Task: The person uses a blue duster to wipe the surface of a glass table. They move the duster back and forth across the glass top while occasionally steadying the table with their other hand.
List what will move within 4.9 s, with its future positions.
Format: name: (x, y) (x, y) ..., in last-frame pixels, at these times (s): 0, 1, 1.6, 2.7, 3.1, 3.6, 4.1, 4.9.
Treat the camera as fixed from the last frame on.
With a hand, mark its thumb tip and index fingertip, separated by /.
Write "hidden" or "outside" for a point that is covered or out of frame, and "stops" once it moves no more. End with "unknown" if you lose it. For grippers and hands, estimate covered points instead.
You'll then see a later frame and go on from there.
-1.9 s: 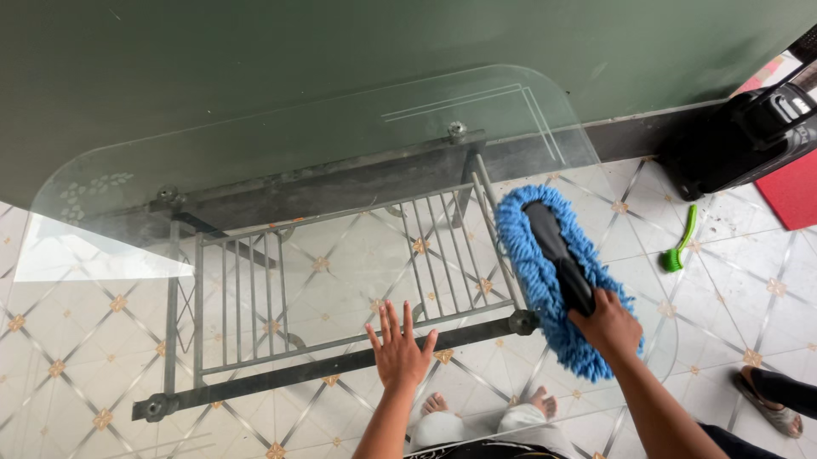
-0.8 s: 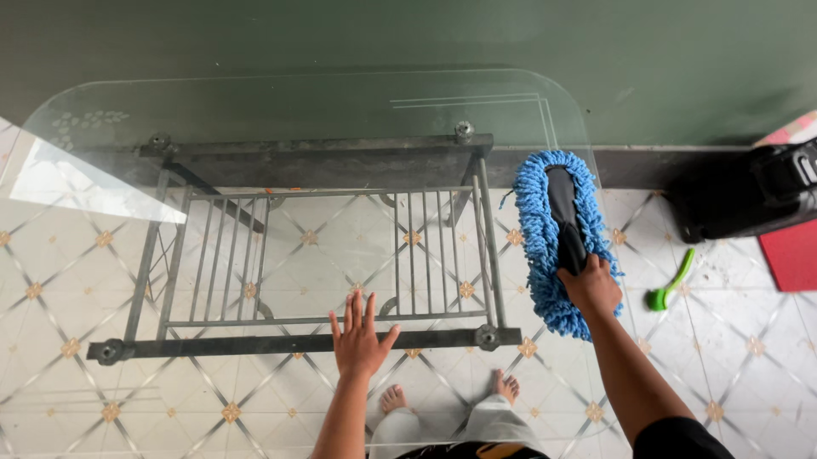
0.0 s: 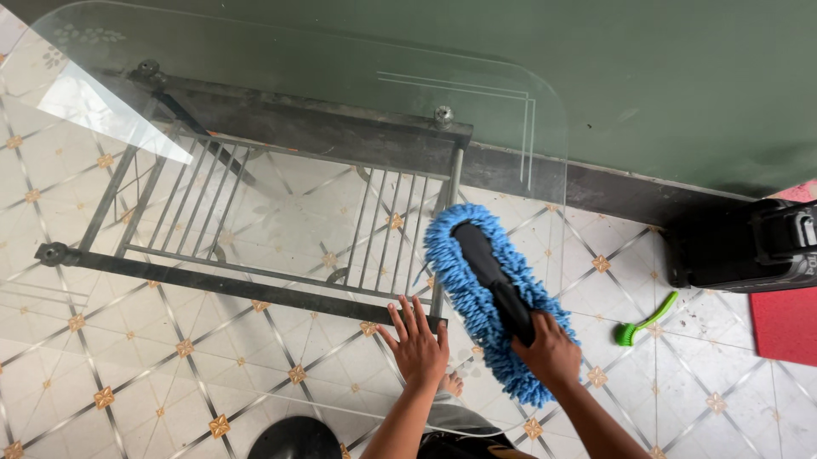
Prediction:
blue microfiber duster with black handle: (498, 296) (466, 209) (547, 146) (512, 125) (415, 212) (533, 209) (435, 279) (422, 251)
left hand: (441, 324)/(413, 297) (437, 316)/(407, 286) (434, 302)/(405, 287) (435, 297)/(406, 277) (430, 293)/(401, 274) (373, 294)/(343, 269) (366, 287)/(343, 263) (363, 287)/(342, 262)
right hand: (513, 339)/(529, 313) (489, 244)/(497, 215) (553, 184)/(578, 160) (516, 152)/(537, 136) (439, 241)/(447, 215) (523, 239)/(549, 237) (448, 311)/(465, 290) (426, 283)/(444, 270)

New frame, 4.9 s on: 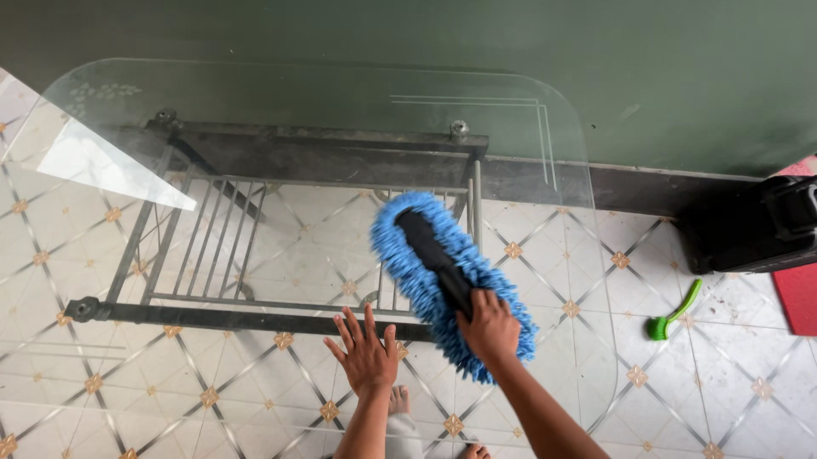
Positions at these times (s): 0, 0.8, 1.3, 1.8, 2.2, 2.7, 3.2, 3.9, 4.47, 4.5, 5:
blue microfiber duster with black handle: (448, 279) (461, 259) (497, 335) (513, 237) (479, 340) (536, 286) (420, 287) (541, 254) (485, 345) (492, 348) (545, 255)
left hand: (393, 326)/(367, 303) (388, 339)/(354, 314) (387, 339)/(354, 312) (399, 342)/(363, 316) (400, 341)/(367, 315) (401, 345)/(370, 317) (399, 361)/(371, 335) (406, 356)/(378, 330) (405, 349)/(376, 323) stops
right hand: (459, 312)/(475, 296) (458, 294)/(478, 285) (505, 377)/(525, 357) (514, 270)/(536, 256) (502, 372)/(512, 343) (534, 323)/(559, 306) (428, 327)/(446, 303) (539, 288)/(563, 275) (513, 377)/(521, 344) (521, 385)/(528, 351) (547, 293)/(569, 276)

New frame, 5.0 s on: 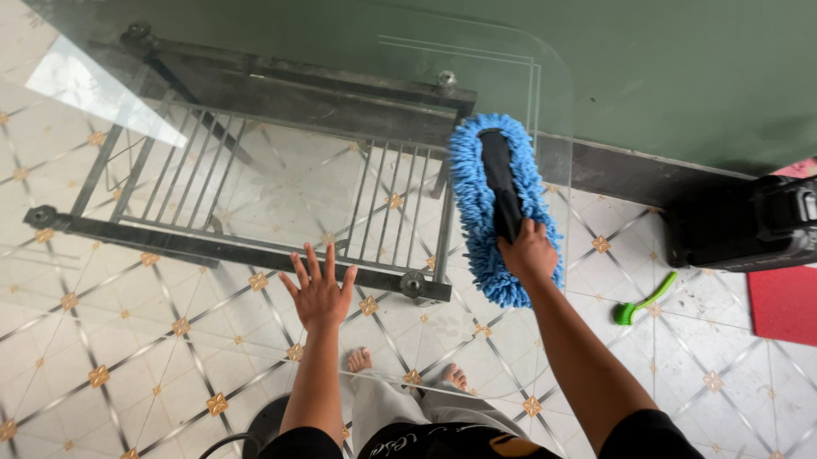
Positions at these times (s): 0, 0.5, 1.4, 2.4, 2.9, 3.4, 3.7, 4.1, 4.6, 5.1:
blue microfiber duster with black handle: (504, 204) (446, 260) (326, 268) (337, 252) (332, 191) (366, 217) (334, 153) (159, 208) (261, 118) (192, 202)
left hand: (353, 271)/(328, 246) (355, 272)/(330, 245) (234, 269)/(213, 240) (225, 265)/(201, 237) (212, 271)/(190, 238) (145, 252)/(130, 225) (147, 258)/(135, 232) (144, 251)/(131, 230) (118, 239)/(85, 202) (131, 242)/(100, 210)
right hand: (500, 241)/(524, 227) (458, 294)/(476, 274) (342, 302)/(358, 272) (349, 289)/(368, 269) (325, 226)/(350, 216) (353, 250)/(388, 236) (321, 175)/(351, 168) (160, 223)/(194, 210) (255, 136)/(280, 126) (196, 219)/(220, 198)

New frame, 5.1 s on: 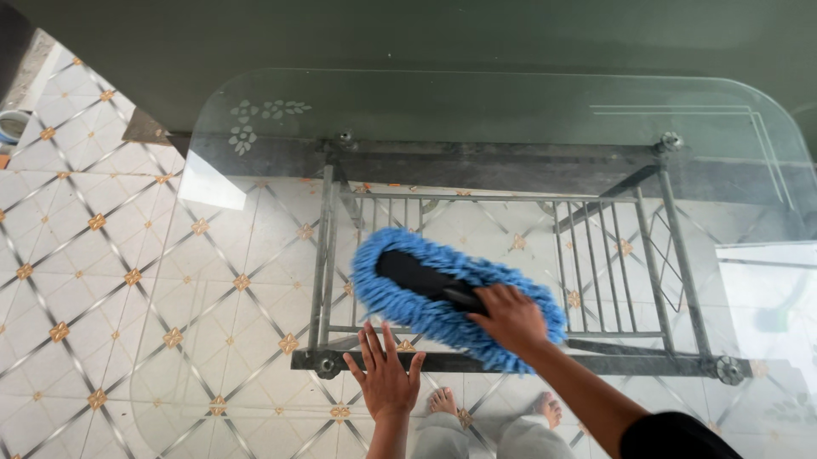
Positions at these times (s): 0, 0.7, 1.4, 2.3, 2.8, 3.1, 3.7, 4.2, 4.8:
blue microfiber duster with black handle: (454, 297) (463, 284) (672, 265) (778, 262) (706, 343) (812, 352) (729, 314) (781, 262) (748, 252)
left hand: (423, 353)/(383, 325) (428, 355)/(389, 326) (438, 347)/(401, 324) (620, 335)/(602, 304) (621, 334)/(601, 308) (626, 332)/(608, 303) (669, 330)/(634, 310) (697, 324)/(650, 304) (712, 320)/(670, 298)
right hand: (470, 316)/(481, 288) (475, 307)/(489, 285) (663, 288)/(692, 286) (771, 287)/(802, 282) (719, 377)/(740, 354) (813, 385)/outside (739, 346)/(760, 327) (799, 287)/(813, 265) (777, 277)/(779, 248)

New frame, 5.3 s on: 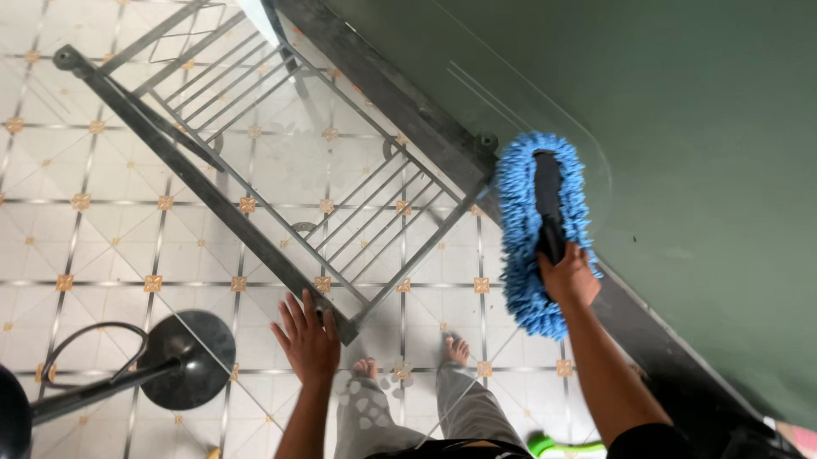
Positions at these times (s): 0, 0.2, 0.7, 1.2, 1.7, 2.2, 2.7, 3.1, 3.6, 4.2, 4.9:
blue microfiber duster with black handle: (548, 231) (551, 198) (415, 293) (405, 181) (356, 306) (369, 246) (360, 336) (390, 281) (242, 332) (354, 264) (275, 263)
left hand: (328, 312)/(303, 290) (327, 318)/(297, 301) (321, 321)/(294, 301) (322, 362)/(283, 343) (340, 363)/(311, 355) (369, 402)/(332, 370) outside/(343, 417) outside/(364, 454) (295, 438)/(304, 409) (183, 335)/(187, 305) (99, 216)/(99, 168)
right hand: (539, 255)/(568, 246) (541, 218)/(570, 207) (438, 320)/(440, 285) (410, 207)/(427, 187) (386, 324)/(381, 291) (372, 272)/(390, 249) (373, 369)/(389, 336) (386, 306)/(413, 283) (255, 360)/(274, 328) (336, 286)/(370, 282) (254, 295)/(292, 283)

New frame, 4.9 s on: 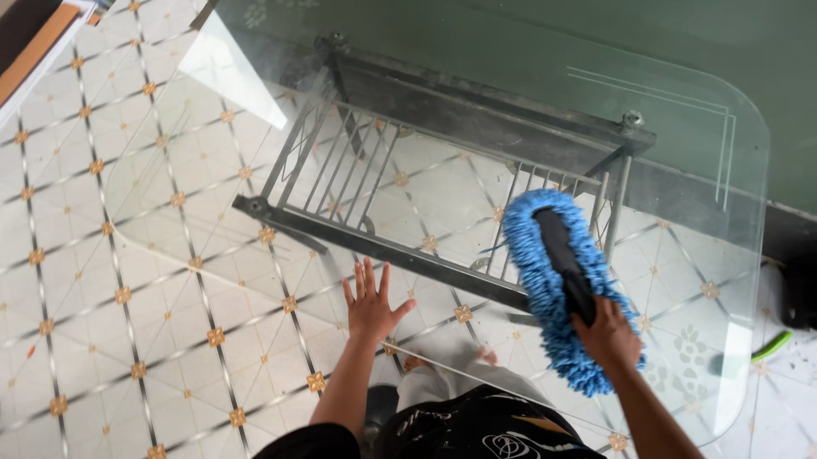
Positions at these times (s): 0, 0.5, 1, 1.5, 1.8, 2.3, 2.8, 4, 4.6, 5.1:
blue microfiber duster with black handle: (569, 284) (544, 204) (524, 277) (518, 232) (400, 257) (518, 250) (529, 302) (701, 288) (764, 309) (607, 266)
left hand: (416, 302)/(386, 263) (423, 307)/(393, 260) (427, 296)/(411, 266) (383, 288)/(373, 252) (379, 284)/(368, 245) (386, 294)/(377, 249) (392, 284)/(383, 253) (494, 284)/(481, 249) (500, 283)/(486, 248) (500, 280)/(486, 245)
right hand: (572, 317)/(595, 295) (535, 232)/(558, 215) (521, 305)/(545, 285) (495, 253)/(526, 250) (404, 286)/(422, 262) (498, 274)/(526, 268) (518, 333)/(548, 318) (677, 307)/(713, 307) (737, 322)/(775, 331) (633, 294)/(640, 264)

